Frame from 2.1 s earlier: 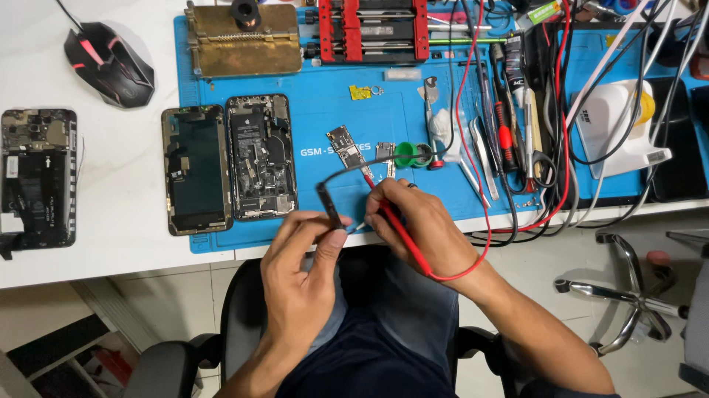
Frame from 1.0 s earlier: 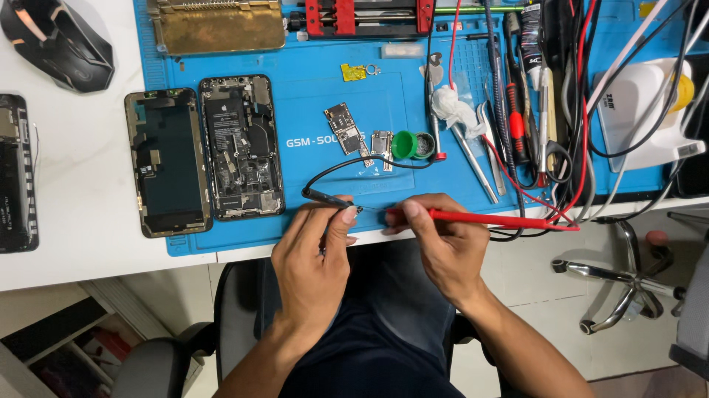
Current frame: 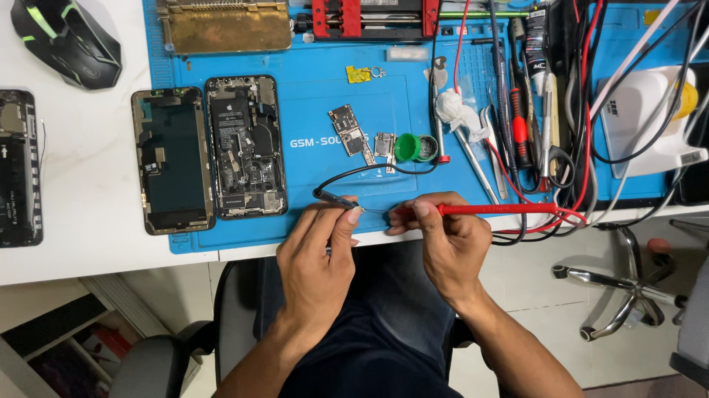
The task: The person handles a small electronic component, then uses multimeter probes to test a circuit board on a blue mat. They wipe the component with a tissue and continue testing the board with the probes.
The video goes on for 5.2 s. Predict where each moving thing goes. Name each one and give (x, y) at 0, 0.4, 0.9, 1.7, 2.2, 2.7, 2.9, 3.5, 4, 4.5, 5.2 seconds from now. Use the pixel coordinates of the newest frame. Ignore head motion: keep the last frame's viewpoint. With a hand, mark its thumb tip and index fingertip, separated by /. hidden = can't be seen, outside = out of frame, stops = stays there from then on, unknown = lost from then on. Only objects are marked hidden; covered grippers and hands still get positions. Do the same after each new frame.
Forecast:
red multimeter probe: (485, 209) (483, 208) (478, 211) (483, 207) (478, 205) (484, 207) (484, 206) (485, 207) (483, 205) (470, 210) (466, 180)
black multimeter probe: (337, 199) (337, 197) (333, 203) (329, 203) (329, 201) (326, 208) (324, 214) (327, 214) stops
left hand: (352, 212)/(358, 210) (352, 214)/(359, 209) (352, 218)/(358, 212) (351, 213)/(352, 208) (350, 215)/(351, 209) (351, 218)/(349, 211) stops
right hand: (421, 202)/(405, 221) (421, 201)/(401, 224) (417, 203)/(400, 226) (418, 201)/(403, 220) (416, 201)/(402, 217) (417, 199)/(403, 220) (418, 199)/(402, 222) (418, 200)/(403, 221) (418, 197)/(400, 221) (396, 206)/(396, 210) (379, 205)/(384, 203)

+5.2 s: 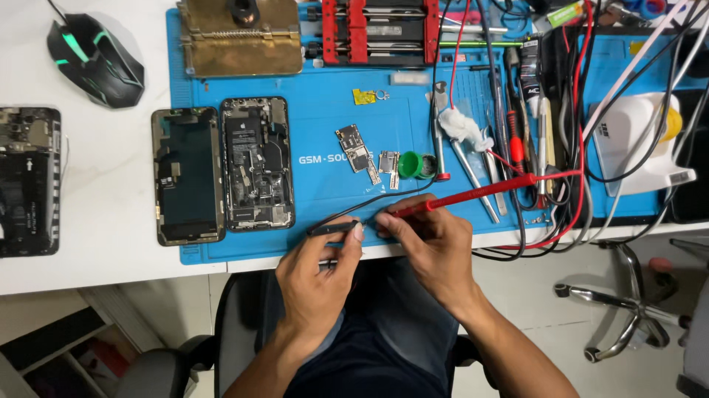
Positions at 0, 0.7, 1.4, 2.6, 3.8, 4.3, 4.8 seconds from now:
red multimeter probe: (465, 196) (467, 198) (458, 203) (460, 230) (467, 226) (466, 222) (456, 219)
black multimeter probe: (333, 228) (333, 231) (336, 226) (338, 235) (337, 245) (338, 242) (345, 248)

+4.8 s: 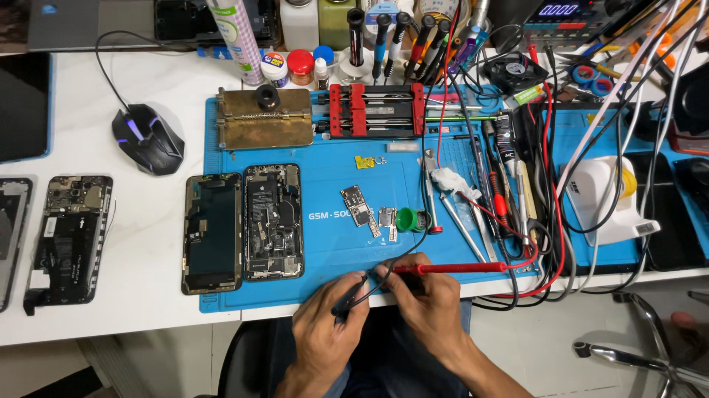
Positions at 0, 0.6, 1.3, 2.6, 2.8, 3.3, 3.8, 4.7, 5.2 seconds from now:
red multimeter probe: (450, 269) (440, 294) (440, 308) (460, 304) (460, 304) (460, 303) (453, 306) (453, 309) (462, 279)
black multimeter probe: (349, 296) (355, 300) (352, 286) (337, 286) (337, 285) (339, 285) (347, 284) (352, 292) (344, 288)
right hand: (382, 273)/(391, 278) (377, 285)/(385, 282) (377, 288)/(383, 287) (380, 282)/(388, 278) (379, 283)/(388, 280) (380, 283)/(389, 280) (380, 283)/(387, 282) (383, 290)/(387, 287) (384, 276)/(390, 271)

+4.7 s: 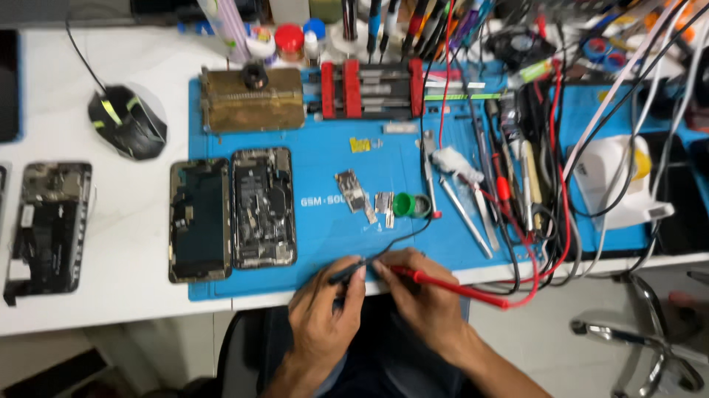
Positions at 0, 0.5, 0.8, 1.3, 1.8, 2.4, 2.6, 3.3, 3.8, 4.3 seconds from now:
red multimeter probe: (452, 287) (463, 257) (463, 258) (461, 257) (448, 254) (448, 249) (459, 251) stops
black multimeter probe: (346, 271) (337, 267) (337, 267) (339, 266) (339, 258) (341, 257) (339, 263) stops
right hand: (379, 269)/(383, 265) (380, 253)/(386, 249) (379, 253)/(385, 247) (379, 252)/(386, 246) (378, 255)/(379, 250) (379, 252)/(379, 247) (381, 251)/(383, 249) stops

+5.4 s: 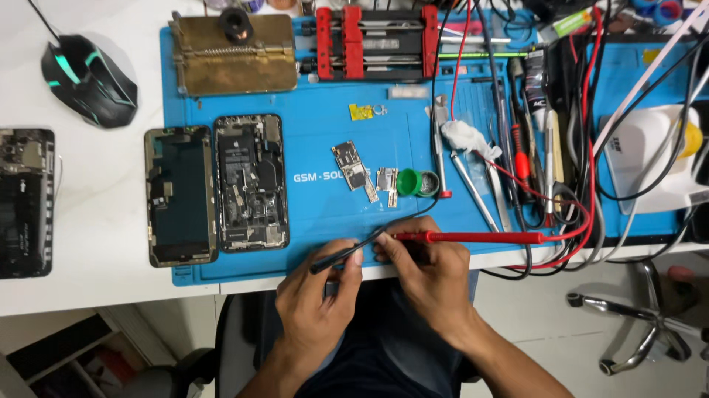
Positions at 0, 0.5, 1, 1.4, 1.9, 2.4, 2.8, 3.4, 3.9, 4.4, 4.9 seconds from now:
red multimeter probe: (470, 237) (472, 238) (469, 240) (463, 233) (458, 234) (344, 379) outside hidden hidden hidden hidden
black multimeter probe: (335, 259) (336, 258) (336, 258) (336, 253) (335, 252) (381, 289) hidden hidden hidden hidden hidden
tiny electronic component: hidden hidden hidden hidden hidden hidden hidden (341, 255) (409, 394) (583, 326) (480, 250)
left hand: (357, 256)/(351, 245) (358, 255)/(352, 247) (358, 255)/(352, 247) (358, 251)/(354, 243) (356, 252)/(351, 244) (372, 277)/(365, 261) (363, 251)/(368, 231) (324, 270)/(340, 248) outside/(359, 388) (366, 177)/(346, 117) (384, 183)/(380, 160)
right hand: (382, 238)/(385, 239) (382, 238)/(387, 236) (380, 239)/(386, 235) (380, 234)/(386, 234) (377, 238)/(382, 237) (386, 306)/(357, 266) outside (608, 353)/(667, 343) outside (576, 349)/(574, 322) (488, 263)/(479, 245)

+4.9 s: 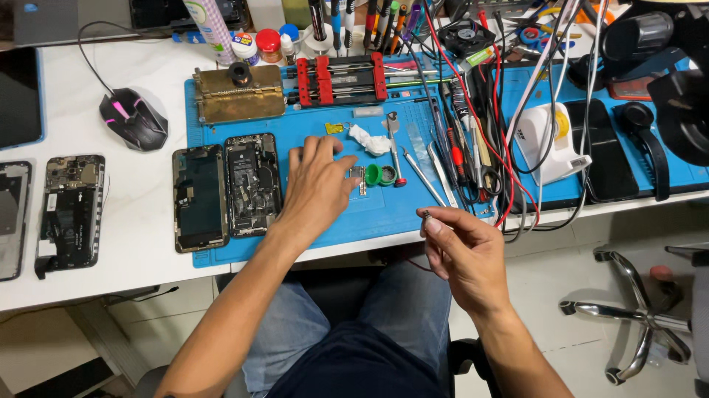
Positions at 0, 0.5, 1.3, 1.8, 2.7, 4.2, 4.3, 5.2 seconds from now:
tiny electronic component: (425, 214) (410, 215) (319, 277) (339, 281) (351, 300) hidden hidden hidden
small silver circuit board: (358, 175) (350, 171) (306, 283) (303, 288) (330, 298) (359, 271) (329, 263) (367, 232)
left hand: (356, 182)/(351, 166) (355, 176)/(355, 165) (310, 289)/(307, 261) (306, 294)/(302, 269) (331, 303)/(329, 287) unknown
right hand: (432, 223)/(425, 212) (414, 221)/(410, 207) (332, 281)/(324, 273) (343, 288)/(342, 283) (359, 303)/(361, 304) (369, 279)/(368, 270) (374, 273)/(375, 265) (385, 243)/(389, 247)

